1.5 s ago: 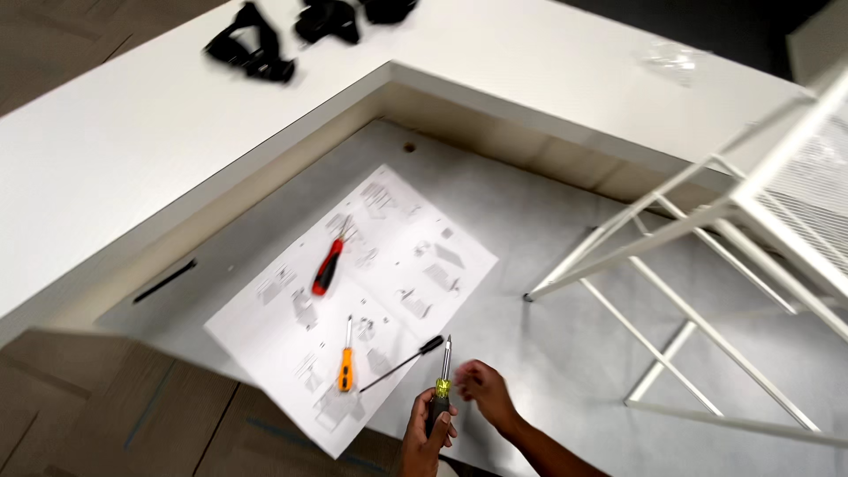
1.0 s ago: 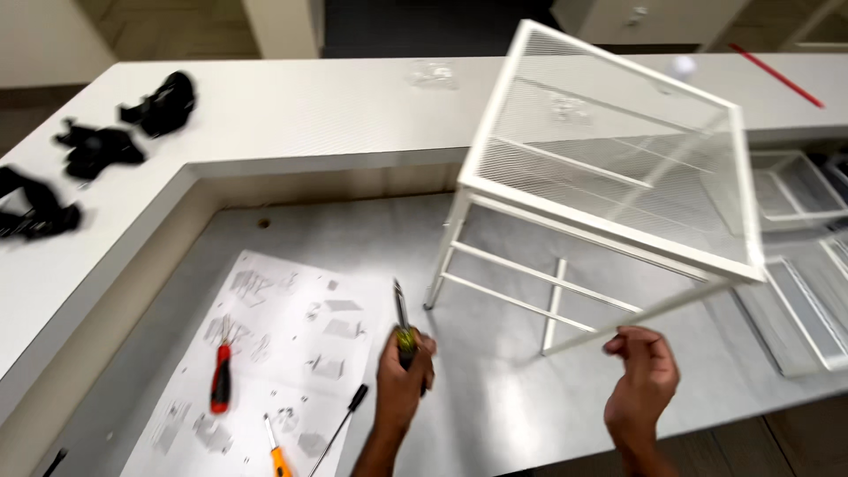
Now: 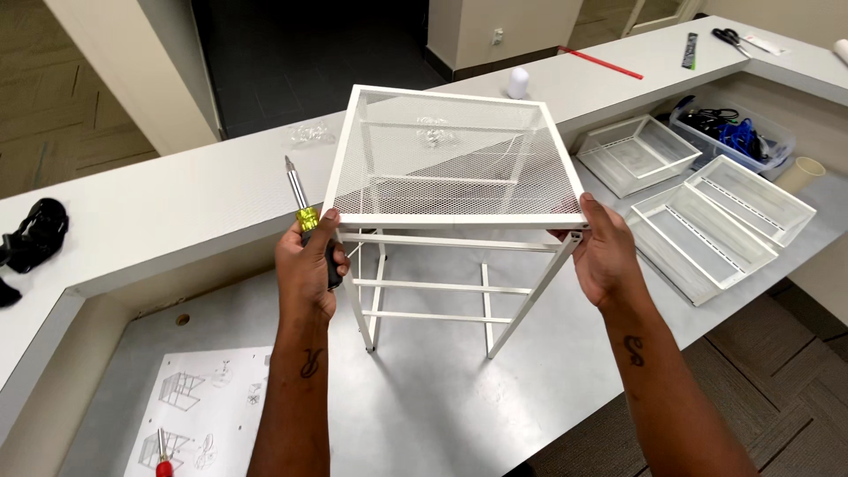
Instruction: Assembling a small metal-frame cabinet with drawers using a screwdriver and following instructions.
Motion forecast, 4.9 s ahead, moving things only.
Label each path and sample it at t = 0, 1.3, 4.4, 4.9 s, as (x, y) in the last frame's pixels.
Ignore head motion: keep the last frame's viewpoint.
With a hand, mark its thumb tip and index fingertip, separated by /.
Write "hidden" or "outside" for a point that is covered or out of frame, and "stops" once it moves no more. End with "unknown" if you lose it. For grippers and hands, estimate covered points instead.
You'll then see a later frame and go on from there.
black and yellow-green screwdriver: (310, 224) (590, 277) hidden hidden
white mesh top panel: (453, 155) outside (571, 191) (562, 199)
left hand: (336, 210)/(329, 216) (626, 299)/(628, 261) unknown
right hand: (588, 193)/(567, 196) outside (528, 225)/(527, 218) unknown

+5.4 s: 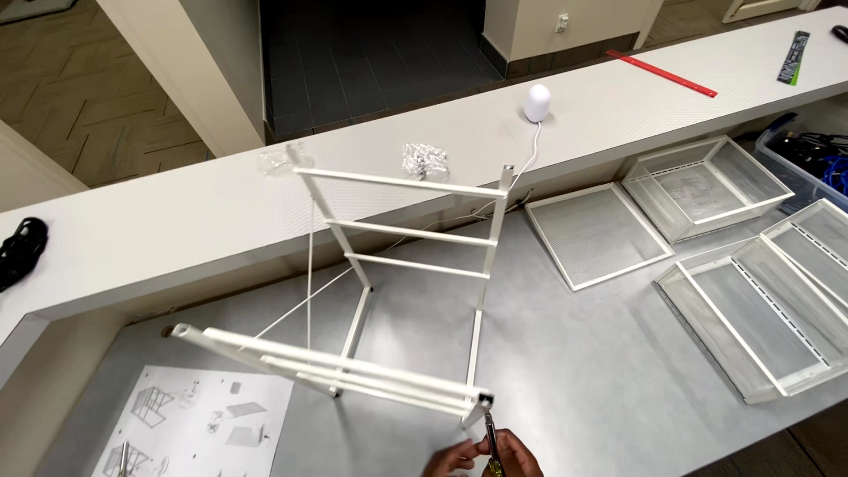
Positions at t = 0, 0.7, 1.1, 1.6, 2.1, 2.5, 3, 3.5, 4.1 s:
black and yellow-green screwdriver: (494, 457) (491, 438) (483, 425) (528, 403) (542, 346) (520, 319) (501, 430) outside outside
white metal cabinet frame: (384, 318) (396, 291) (396, 285) (412, 292) (399, 349) (390, 358) (387, 412) (395, 416) (406, 389)
left hand: (461, 440)/(464, 452) (239, 333)/(284, 322) (290, 281)/(306, 272) (317, 279)/(321, 282) (240, 286)/(262, 321) (218, 282)/(239, 330) (354, 292)/(345, 331) (421, 304)/(413, 323) (450, 291)/(462, 308)
right hand: (500, 437)/(484, 453) (479, 402)/(484, 383) (472, 386)/(470, 380) (522, 366)/(522, 360) (544, 293)/(546, 278) (520, 288)/(523, 274) (493, 395)/(504, 388) (490, 460)/(492, 454) (481, 459)/(491, 463)

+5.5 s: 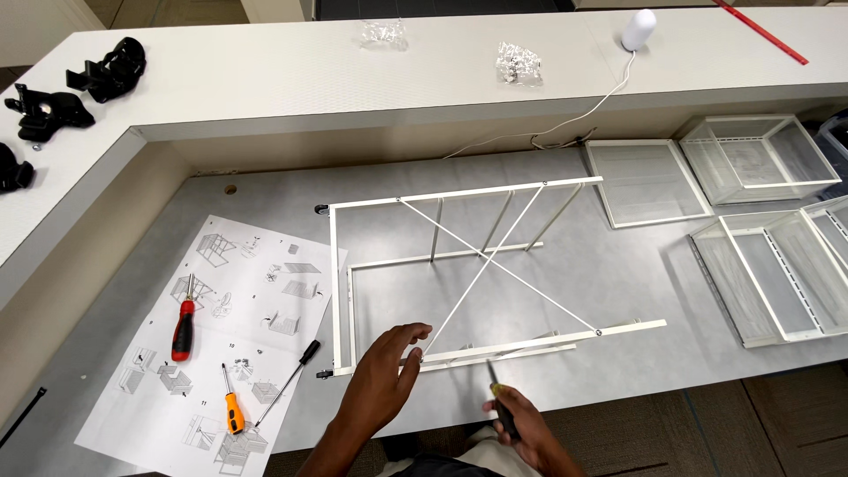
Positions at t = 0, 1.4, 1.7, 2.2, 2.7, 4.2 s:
black and yellow-green screwdriver: (501, 403) (446, 339) (430, 359) (422, 346) (420, 330) (418, 321)
left hand: (417, 352)/(429, 331) (424, 360)/(429, 342) (424, 360)/(430, 344) (424, 358)/(430, 349) (427, 357)/(425, 352) (417, 331)/(428, 297)
right hand: (497, 389)/(493, 393) (438, 348)/(450, 313) (426, 374)/(424, 335) (417, 362)/(416, 315) (405, 330)/(412, 319) (451, 266)/(404, 290)

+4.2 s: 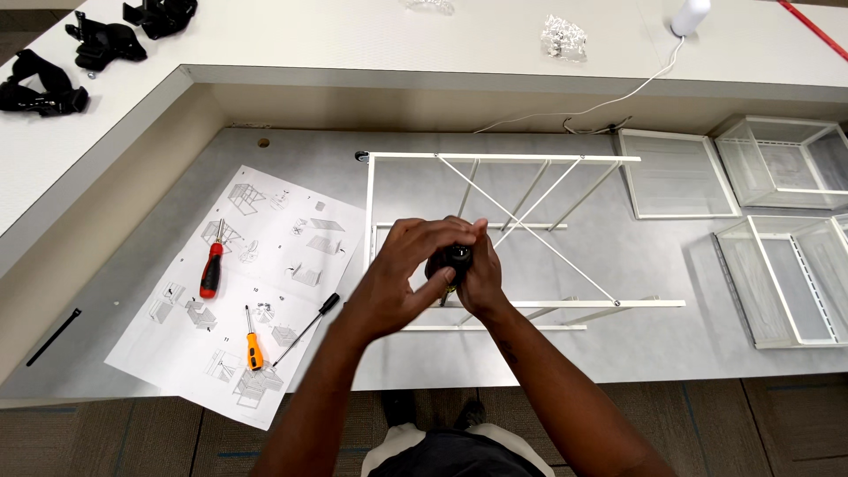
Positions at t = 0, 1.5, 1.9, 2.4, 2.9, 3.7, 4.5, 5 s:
black and yellow-green screwdriver: (450, 265) (445, 287) (446, 275) (445, 279) (451, 286) (446, 287) (446, 286) (440, 273)
left hand: (453, 269)/(466, 239) (451, 281)/(453, 271) (440, 278)/(459, 251) (445, 288)/(454, 263) (449, 294)/(466, 267) (446, 300)/(464, 271) (456, 299)/(470, 267) (447, 292)/(451, 253)
right hand: (487, 219)/(436, 240) (438, 289)/(441, 237) (439, 285)/(449, 241) (433, 288)/(432, 253) (433, 293)/(439, 249) (439, 288)/(442, 248) (426, 295)/(428, 272) (431, 296)/(427, 262)

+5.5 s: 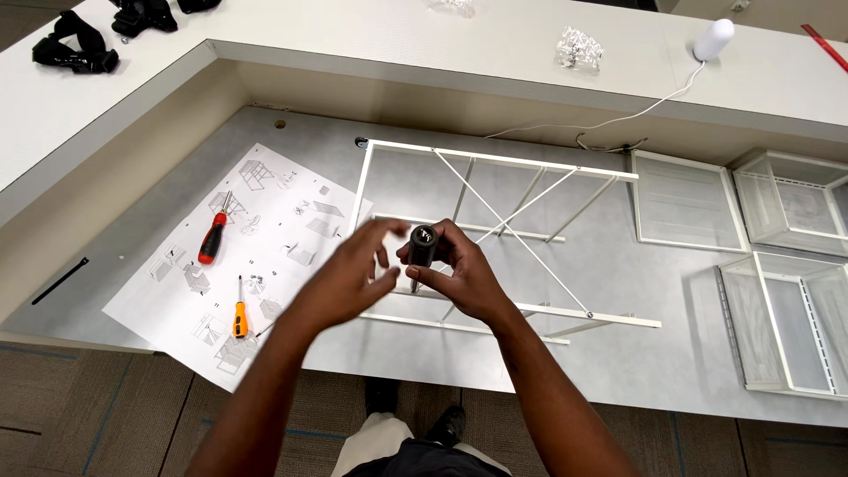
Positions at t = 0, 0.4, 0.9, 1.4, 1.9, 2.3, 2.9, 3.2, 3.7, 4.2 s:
black and yellow-green screwdriver: (420, 252) (428, 251) (431, 265) (446, 256) (454, 259) (461, 275) (509, 298) (597, 330) (673, 325) (654, 312)
left hand: (395, 276)/(406, 234) (412, 296)/(415, 286) (416, 294)/(415, 291) (408, 296)/(400, 293) (272, 288)/(269, 296) (270, 299)/(272, 301) (264, 241)/(266, 232) (321, 234)/(330, 229) (543, 328)/(555, 316) (574, 332)/(582, 312)
right hand: (403, 274)/(417, 249) (424, 264)/(420, 231) (431, 278)/(428, 239) (449, 267)/(455, 231) (456, 272)/(471, 239) (463, 286)/(480, 256) (513, 312)/(543, 292) (601, 345)/(643, 326) (675, 338)/(711, 312) (658, 324)/(680, 292)

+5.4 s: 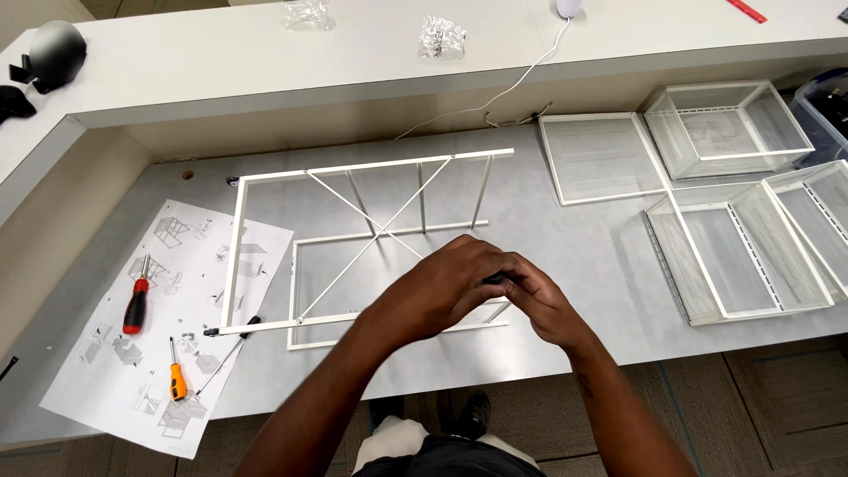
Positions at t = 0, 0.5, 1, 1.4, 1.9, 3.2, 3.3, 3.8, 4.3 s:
black and yellow-green screwdriver: (496, 277) (495, 276) (514, 267) (514, 277) (515, 273) (519, 278) (523, 285) (505, 277) (505, 269)
left hand: (508, 294)/(519, 275) (511, 295)/(514, 263) (517, 279)/(530, 259) (521, 298)/(523, 265) (507, 288)/(522, 261) (531, 291)/(512, 267) (519, 306)/(521, 282) (504, 289)/(502, 273) (510, 288)/(514, 258)
right hand: (507, 281)/(489, 267) (485, 296)/(490, 270) (518, 280)/(493, 261) (493, 315)/(511, 272) (507, 282)/(504, 268) (495, 297)/(514, 266) (497, 293)/(514, 267) (501, 287)/(498, 263) (490, 298)/(505, 252)

